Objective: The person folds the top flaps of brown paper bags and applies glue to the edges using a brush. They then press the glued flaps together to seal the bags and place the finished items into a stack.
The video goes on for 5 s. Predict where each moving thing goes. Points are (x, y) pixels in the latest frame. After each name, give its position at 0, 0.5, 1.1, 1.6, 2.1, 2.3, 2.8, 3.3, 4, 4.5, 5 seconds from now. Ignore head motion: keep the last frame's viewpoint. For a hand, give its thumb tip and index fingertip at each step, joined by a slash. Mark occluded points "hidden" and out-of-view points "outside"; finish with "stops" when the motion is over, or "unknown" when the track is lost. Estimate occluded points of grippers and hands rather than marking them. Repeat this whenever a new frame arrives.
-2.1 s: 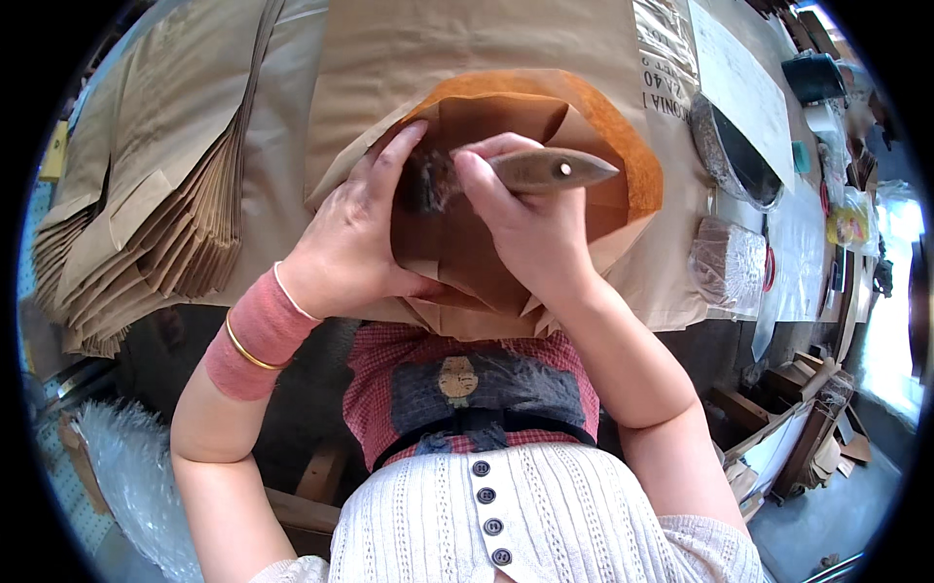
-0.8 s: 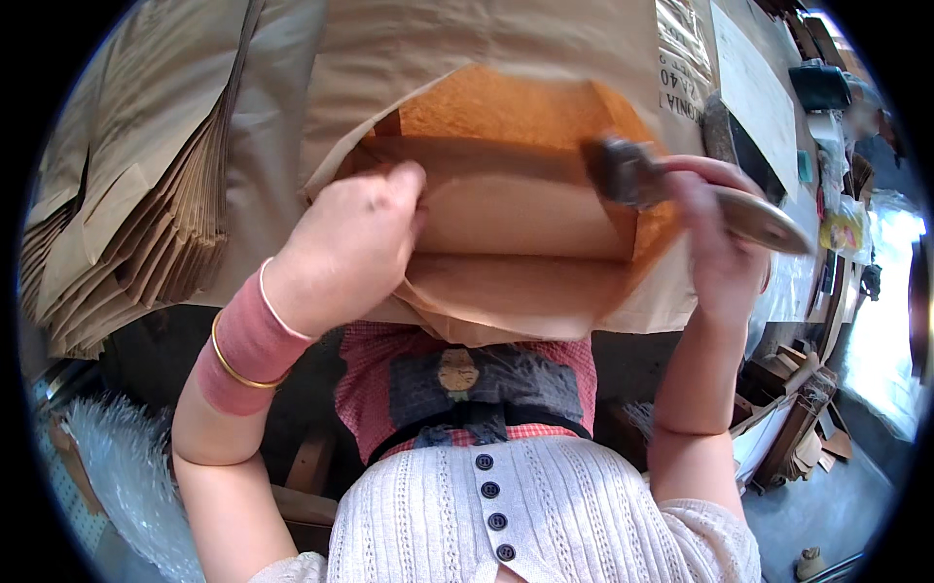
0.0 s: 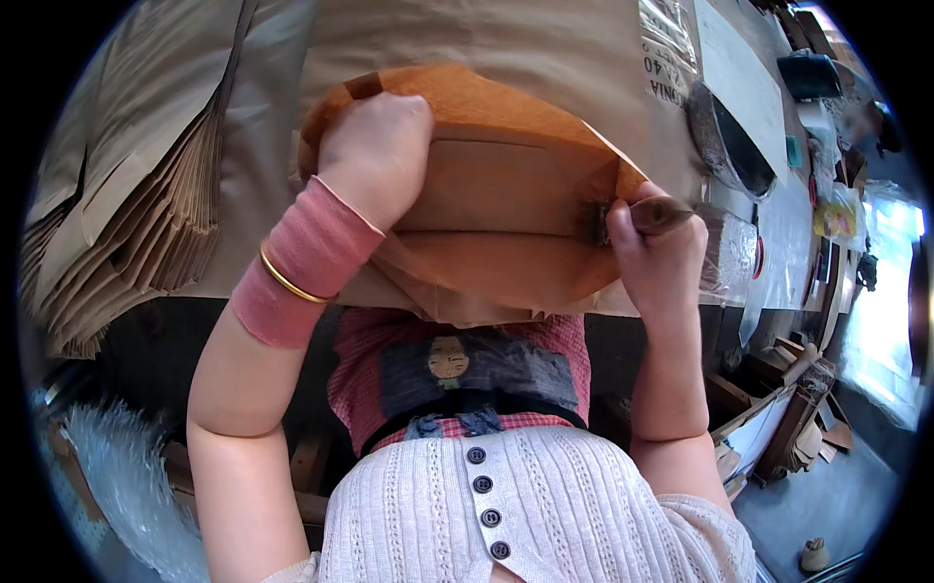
wooden-handled glue brush: (628, 219) (589, 99) (534, 114) (580, 292) (530, 367) (443, 307) (542, 391) (649, 258) (502, 75) (605, 94) (747, 215)
brown paper bag: (470, 114) (476, 111) (471, 127) (471, 126) (466, 134) (465, 128) (472, 143) (473, 98) (472, 61) (492, 59) (497, 66)
left hand: (415, 146)/(403, 143) (476, 169)/(491, 138) (419, 230)/(418, 165) (420, 194)/(422, 121) (418, 176)/(419, 119) (413, 154)/(427, 121) (412, 150)/(421, 120) (405, 163)/(416, 131) (409, 170)/(396, 143) (412, 163)/(396, 145) (360, 141)/(377, 110)
right hand: (626, 199)/(624, 210) (624, 127)/(594, 95) (592, 127)/(562, 105) (586, 315)/(575, 289) (518, 362)/(512, 341) (459, 309)/(434, 289) (548, 394)/(537, 378) (627, 268)/(630, 246) (476, 71)/(473, 80) (580, 115)/(577, 82) (707, 245)/(706, 223)

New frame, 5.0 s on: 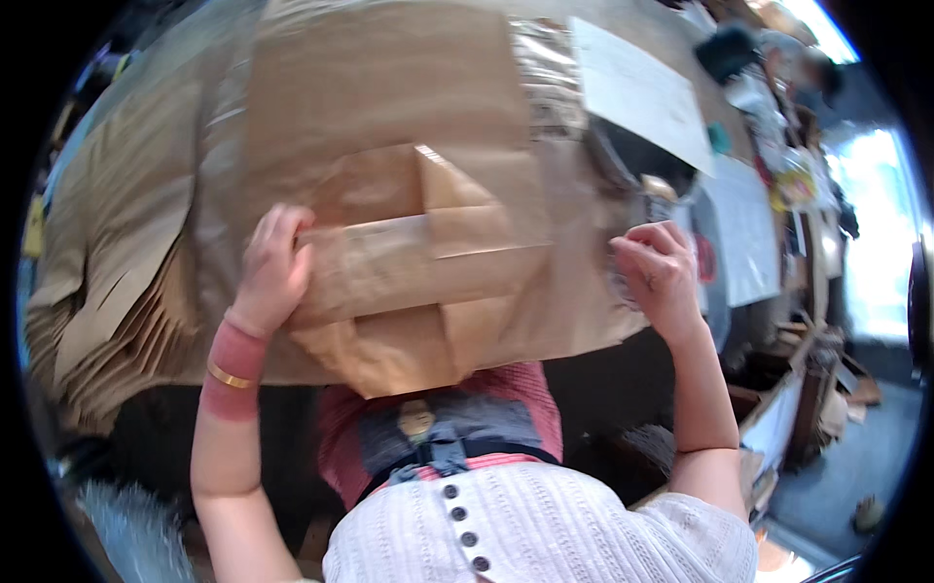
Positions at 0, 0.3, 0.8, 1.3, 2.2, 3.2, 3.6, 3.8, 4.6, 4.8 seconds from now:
brown paper bag: (391, 160) (389, 167) (386, 189) (387, 192) (388, 173) (184, 133) (123, 227) (125, 232) (140, 203) (140, 203)
brown paper bag: hidden hidden hidden hidden (341, 126) (341, 126) (341, 126) (341, 126) (378, 172) (372, 179)
left hand: (299, 248)/(305, 222) (298, 236)/(303, 222) (319, 319)/(338, 281) (329, 369)/(340, 335) (341, 234)/(308, 244) (167, 238)/(167, 221) (104, 334)/(108, 306) (99, 339)/(104, 316) (294, 237)/(286, 228) (285, 243)/(286, 246)
right hand: (627, 262)/(617, 242) (493, 214)/(489, 203) (508, 290)/(460, 263) (492, 324)/(482, 302) (441, 230)/(471, 228) (451, 273)/(434, 246) (445, 272)/(428, 252) (459, 280)/(439, 261) (495, 211)/(492, 196) (492, 217)/(485, 208)

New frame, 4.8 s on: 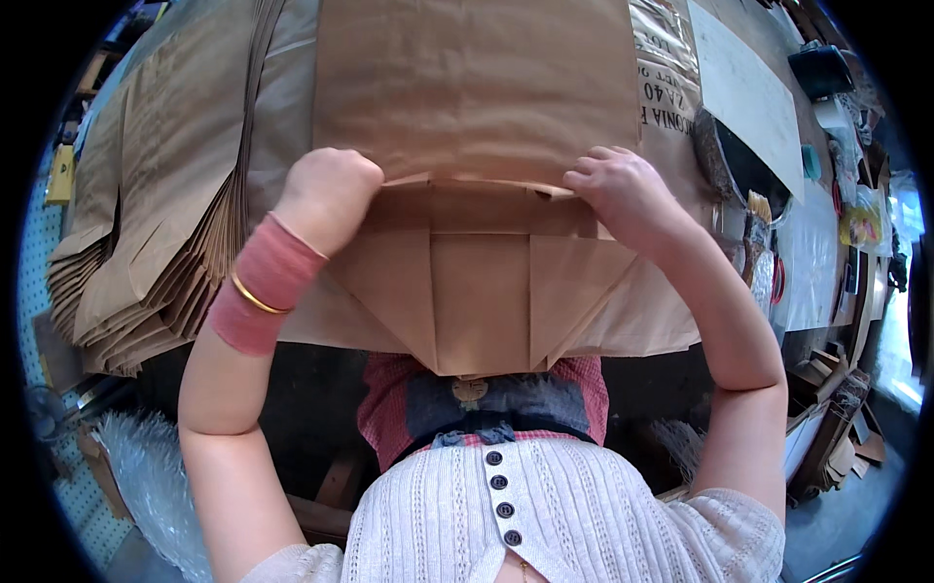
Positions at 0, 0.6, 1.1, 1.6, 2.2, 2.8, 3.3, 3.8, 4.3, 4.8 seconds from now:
wooden-handled glue brush: (754, 238) (754, 238) (754, 238) (754, 238) (754, 238) (754, 238) (754, 238) (754, 238) (785, 211) (780, 226)
brown paper bag: (476, 138) (479, 138) (510, 143) (497, 139) (476, 167) (482, 181) (478, 162) (502, 134) (521, 124) (520, 110)
left hand: (354, 193)/(355, 196) (402, 265)/(382, 179) (429, 172)/(408, 142) (379, 169)/(403, 155) (443, 127)/(436, 122) (450, 275)/(443, 268) (396, 275)/(426, 224) (415, 254)/(411, 222) (405, 292)/(416, 228) (406, 297)/(396, 235)
right hand: (592, 201)/(587, 190) (551, 264)/(566, 183) (591, 177)/(589, 163) (415, 197)/(424, 195) (490, 222)/(489, 208) (573, 254)/(544, 213) (607, 304)/(587, 271) (613, 254)/(608, 238) (776, 211)/(777, 209) (777, 231)/(773, 217)

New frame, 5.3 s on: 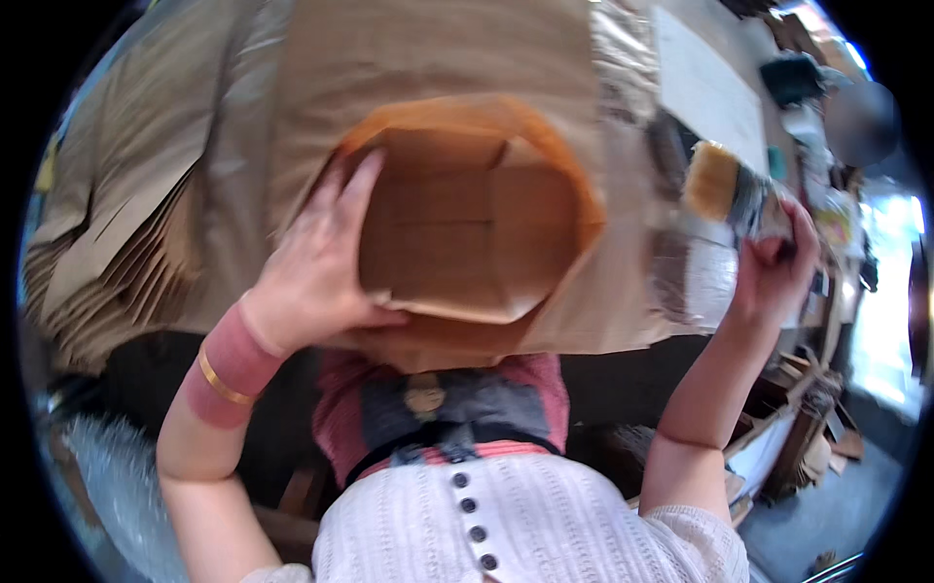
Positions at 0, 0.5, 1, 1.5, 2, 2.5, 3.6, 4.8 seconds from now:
wooden-handled glue brush: (756, 204) (431, 252) (630, 254) (505, 218) (489, 225) (563, 245) (495, 145) (399, 343)
brown paper bag: (438, 131) (418, 152) (423, 157) (418, 156) (422, 159) (414, 159) (424, 169) (423, 178)
left hand: (385, 304)/(376, 151) (395, 297)/(380, 168) (368, 303)/(363, 227) (363, 291)/(356, 254) (367, 213)/(350, 205) (371, 198)/(369, 199) (384, 289)/(382, 232) (376, 209)/(386, 177)
right hand: (786, 209)/(766, 192) (427, 227)/(427, 240) (622, 237)/(617, 250) (511, 225)/(498, 203) (465, 214)/(465, 224) (562, 218)/(564, 236) (546, 156)/(509, 135) (416, 359)/(391, 335)

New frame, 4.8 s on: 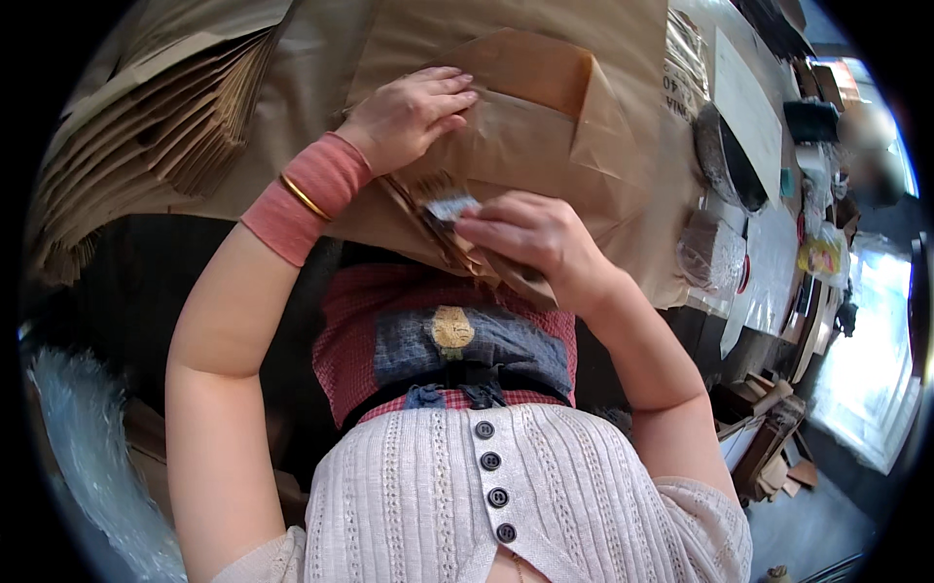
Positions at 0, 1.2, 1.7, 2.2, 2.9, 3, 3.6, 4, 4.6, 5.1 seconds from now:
wooden-handled glue brush: (479, 238) (656, 125) (610, 60) (568, 30) (731, 232) stops
brown paper bag: (508, 102) (517, 71) (515, 58) (518, 46) (512, 52) (513, 59) (514, 83) (516, 88) (505, 80) (520, 61)
left hand: (454, 118)/(469, 93) (448, 124)/(459, 98) (445, 129)/(442, 100) (447, 124)/(438, 103) (418, 71)/(428, 35) (399, 81)/(409, 61) (408, 174)/(448, 152) (403, 224)/(423, 200) (438, 132)/(409, 125) (476, 190)/(491, 111)
right hand: (486, 263)/(468, 231) (641, 128)/(637, 121) (587, 48)/(583, 46) (561, 29)/(561, 32) (628, 166)/(629, 144) (601, 140)/(602, 126) (602, 226)/(574, 181) (573, 252)/(575, 228) (565, 168)/(586, 183) (510, 189)/(534, 126)

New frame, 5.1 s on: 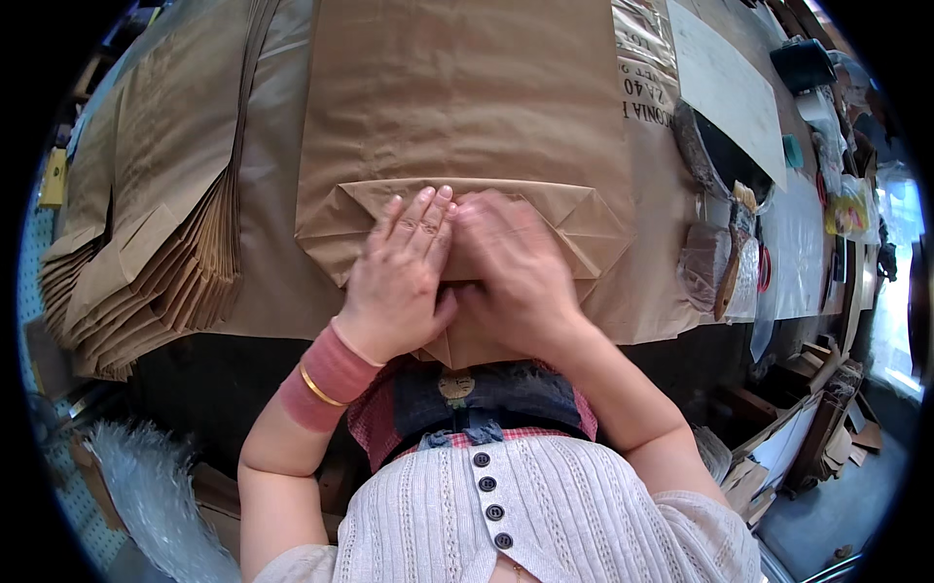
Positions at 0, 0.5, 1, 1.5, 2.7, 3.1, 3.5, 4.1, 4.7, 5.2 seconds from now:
brown paper bag: (464, 128) (454, 113) (160, 89) (169, 160) (171, 134) stops
brown paper bag: (467, 347) (467, 347) (467, 347) (467, 347) (480, 145) (484, 140) (509, 155) (471, 156) (466, 178) (479, 174)
left hand: (449, 278)/(442, 199) (476, 258)/(472, 199) (112, 214)/(119, 178) (115, 295)/(118, 253) (417, 272)/(384, 188) (405, 190)/(392, 138) (414, 183)/(399, 152) (420, 141)/(434, 129) (430, 105)/(434, 100) (377, 248)/(385, 208)
right hand: (480, 270)/(485, 204) (590, 238)/(615, 187) (539, 259)/(524, 237) (555, 260)/(548, 226) (513, 276)/(536, 188) (567, 185)/(564, 168) (563, 195)/(559, 177) (410, 228)/(412, 228) (547, 284)/(539, 235) (589, 243)/(569, 184)

